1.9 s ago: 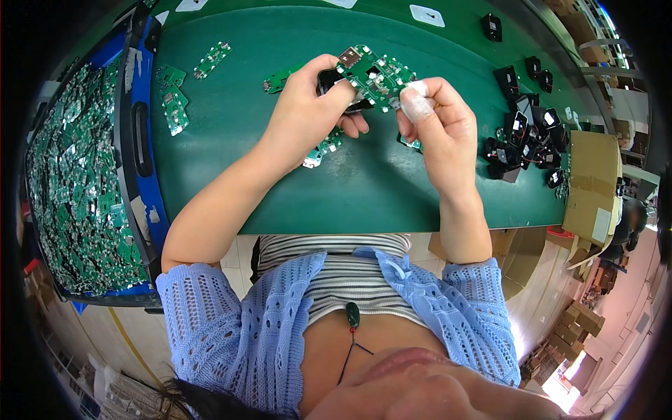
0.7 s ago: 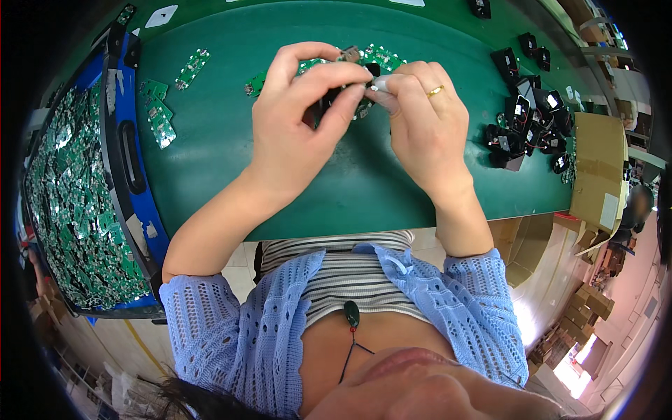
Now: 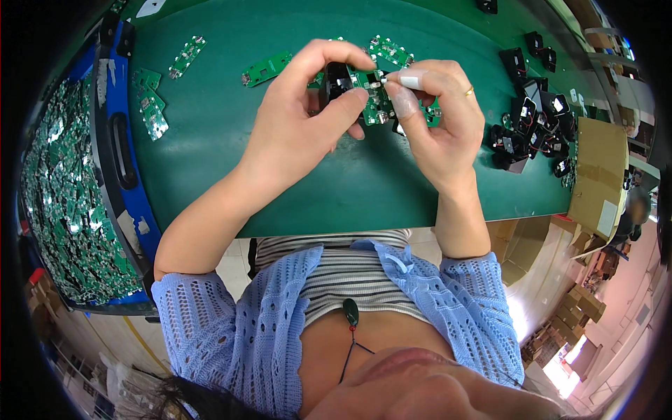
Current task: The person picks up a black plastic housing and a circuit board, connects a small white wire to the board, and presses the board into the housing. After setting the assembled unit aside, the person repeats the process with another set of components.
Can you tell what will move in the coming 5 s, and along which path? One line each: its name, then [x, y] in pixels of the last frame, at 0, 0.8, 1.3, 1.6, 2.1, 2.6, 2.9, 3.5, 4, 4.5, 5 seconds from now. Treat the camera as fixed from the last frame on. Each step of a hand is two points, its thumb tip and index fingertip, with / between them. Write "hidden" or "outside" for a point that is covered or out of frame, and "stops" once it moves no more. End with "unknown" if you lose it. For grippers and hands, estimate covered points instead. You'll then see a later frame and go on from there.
black plastic housing: [344, 86] [348, 88] [348, 91] [356, 101] [346, 65] [354, 75] [342, 67] [371, 83] [376, 86] [385, 90] [383, 47]
green circuit board: [372, 94] [369, 87] [375, 85] [386, 90] [370, 57] [396, 61] [349, 106] [382, 86] [379, 87] [386, 91] [383, 48]
left hand: [372, 92]/[371, 65] [359, 100]/[356, 58] [360, 100]/[372, 52] [364, 103]/[396, 67] [362, 69]/[339, 27] [351, 61]/[359, 49] [351, 71]/[360, 57] [362, 80]/[367, 58] [363, 81]/[366, 56] [374, 93]/[378, 54] [380, 41]/[376, 21]
right hand: [392, 87]/[402, 78] [387, 96]/[394, 87] [386, 101]/[399, 91] [391, 105]/[407, 99] [378, 82]/[409, 54] [422, 76]/[434, 55] [364, 125]/[374, 90] [389, 94]/[400, 86] [390, 89]/[399, 85] [400, 106]/[398, 86] [393, 62]/[396, 33]

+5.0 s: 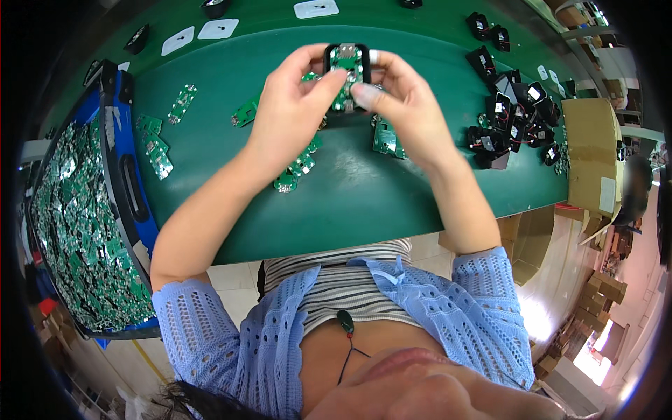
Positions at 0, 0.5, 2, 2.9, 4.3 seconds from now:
black plastic housing: [346, 76] outside hidden hidden hidden
green circuit board: [346, 77] outside hidden hidden hidden
black plastic housing: [412, 3] outside [349, 116] [313, 107] [318, 116]
green circuit board: [360, 75] [360, 75] hidden [376, 78] [365, 92]
left hand: [341, 71]/[337, 53] outside [335, 89]/[329, 93] [305, 94]/[310, 92] [312, 100]/[314, 95]
right hand: [356, 87]/[357, 60] outside [343, 131]/[353, 118] [368, 76]/[372, 53] [394, 95]/[389, 97]

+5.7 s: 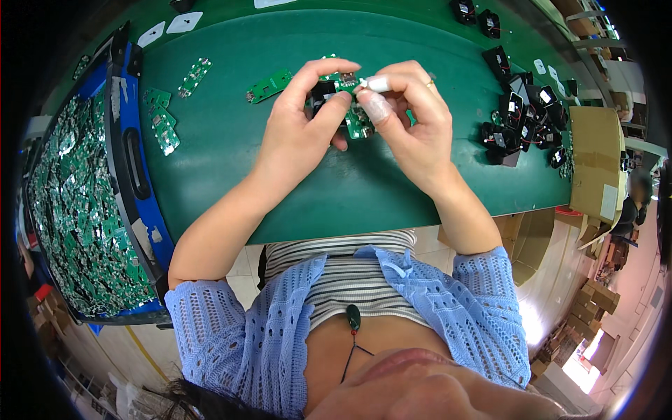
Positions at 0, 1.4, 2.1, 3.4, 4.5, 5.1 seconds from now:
black plastic housing: [328, 101] [326, 91] [332, 98] [335, 82] [358, 89] [361, 51]
green circuit board: [355, 108] [354, 91] [357, 87] [363, 80] [367, 88] [360, 52]
left hand: [350, 92]/[357, 76] [344, 99]/[341, 61] [347, 102]/[349, 64] [342, 81]/[334, 52] [360, 97]/[351, 73] [357, 41]/[354, 38]
right hand: [365, 96]/[371, 85] [376, 105]/[377, 93] [379, 119]/[376, 103] [365, 90]/[389, 56] [371, 93]/[382, 86] [367, 63]/[368, 45]

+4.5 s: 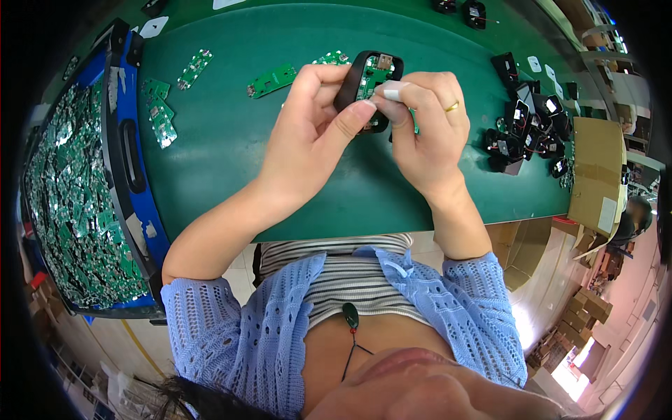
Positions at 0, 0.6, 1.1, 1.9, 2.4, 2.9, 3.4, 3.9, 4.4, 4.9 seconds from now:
black plastic housing: [365, 89] [371, 49] outside outside hidden hidden hidden hidden hidden hidden
green circuit board: [375, 88] [369, 50] outside hidden hidden hidden hidden hidden hidden hidden
black plastic housing: [444, 5] [444, 5] outside [380, 55] [346, 97] [340, 92] [345, 103] [338, 114] [333, 98] [330, 100]
green circuit board: hidden hidden [431, 100] [431, 100] [425, 101] [430, 86] [361, 92] [367, 112] [355, 99] [353, 107]
left hand: [367, 98]/[358, 71] [367, 39]/[364, 36] outside [394, 45]/[392, 51] [347, 92]/[349, 74] [338, 84]/[338, 73] [348, 91]/[355, 73] [365, 105]/[359, 96] [354, 97]/[363, 78] [356, 92]/[351, 86]
right hand: [378, 94]/[391, 88] [376, 62]/[378, 44] outside [455, 36]/[451, 23] [442, 106]/[420, 83] [439, 96]/[440, 79] [389, 98]/[406, 75] [378, 105]/[379, 85] [378, 98]/[385, 90] [368, 107]/[378, 90]

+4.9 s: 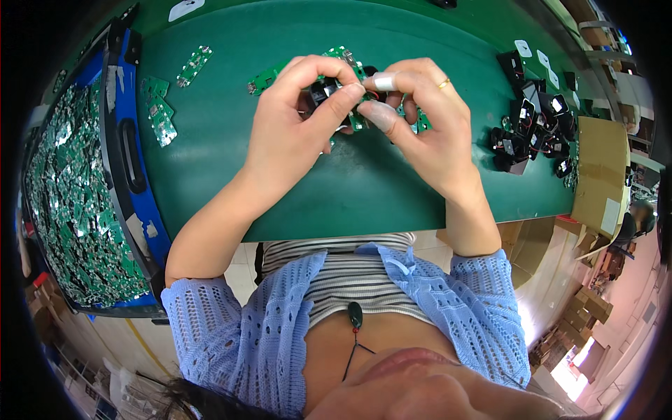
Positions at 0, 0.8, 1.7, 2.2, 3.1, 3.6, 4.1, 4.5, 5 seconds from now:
black plastic housing: [331, 98] [328, 93] [338, 99] [332, 72] [345, 79] [341, 78] [360, 99] [356, 89] [360, 93]
green circuit board: [354, 105] [358, 86] [371, 89] [355, 69] [331, 106] [339, 103] [374, 95] [367, 85] [374, 91]
left hand: [357, 89]/[352, 83] [350, 96]/[349, 51] [353, 103]/[374, 63] [350, 82]/[339, 36] [348, 91]/[352, 68] [337, 83]/[332, 59] [358, 87]/[372, 73] [369, 101]/[356, 62] [366, 100]/[358, 60]
right hand: [370, 104]/[380, 87] [384, 101]/[388, 88] [387, 103]/[396, 93] [379, 79]/[397, 60] [349, 141]/[344, 111] [351, 125]/[353, 96] [382, 94]/[398, 89] [379, 88]/[390, 83] [385, 102]/[387, 85]

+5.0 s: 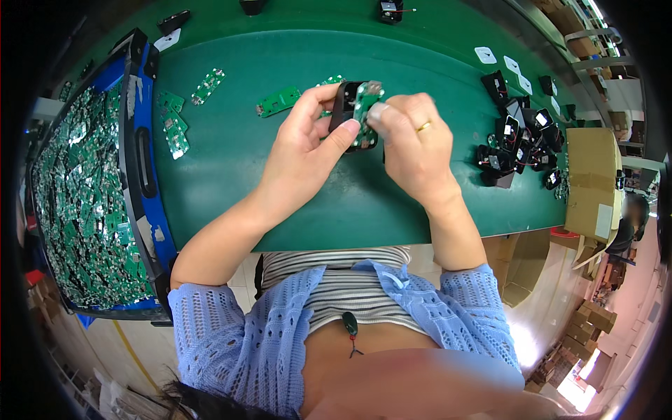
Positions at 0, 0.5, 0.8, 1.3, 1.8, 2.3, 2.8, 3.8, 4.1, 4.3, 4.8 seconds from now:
black plastic housing: [354, 113] [352, 116] [345, 90] [337, 15] [301, 9] [296, 8] [293, 13] [272, 10] stops
green circuit board: [366, 113] [354, 116] [345, 91] [336, 16] [306, 4] [300, 2] [296, 7] hidden hidden hidden hidden
black plastic housing: [391, 10] [391, 10] [391, 10] [391, 10] outside [367, 7] [368, 14] [335, 71] [321, 102] [325, 109] [340, 119]
green circuit board: hidden hidden hidden [415, 148] [415, 148] [415, 148] [415, 148] [415, 148] [415, 148] [418, 138] [377, 112]
left hand: [360, 122]/[353, 88] [352, 118]/[347, 89] [344, 78]/[341, 64] [338, 9]/[334, 5] outside outside/[292, 3] [293, 3]/[285, 5] [341, 65]/[342, 56] [328, 95]/[329, 87] [331, 105]/[332, 96] [339, 113]/[339, 100]
right hand: [377, 125]/[378, 109] [364, 131]/[363, 108] [351, 104]/[358, 81] [342, 24]/[355, 15] [359, 10]/outside [342, 11]/outside [329, 13]/[308, 4] [394, 67]/[394, 56] [403, 162]/[421, 135] [417, 158]/[429, 144] [409, 115]/[412, 111]

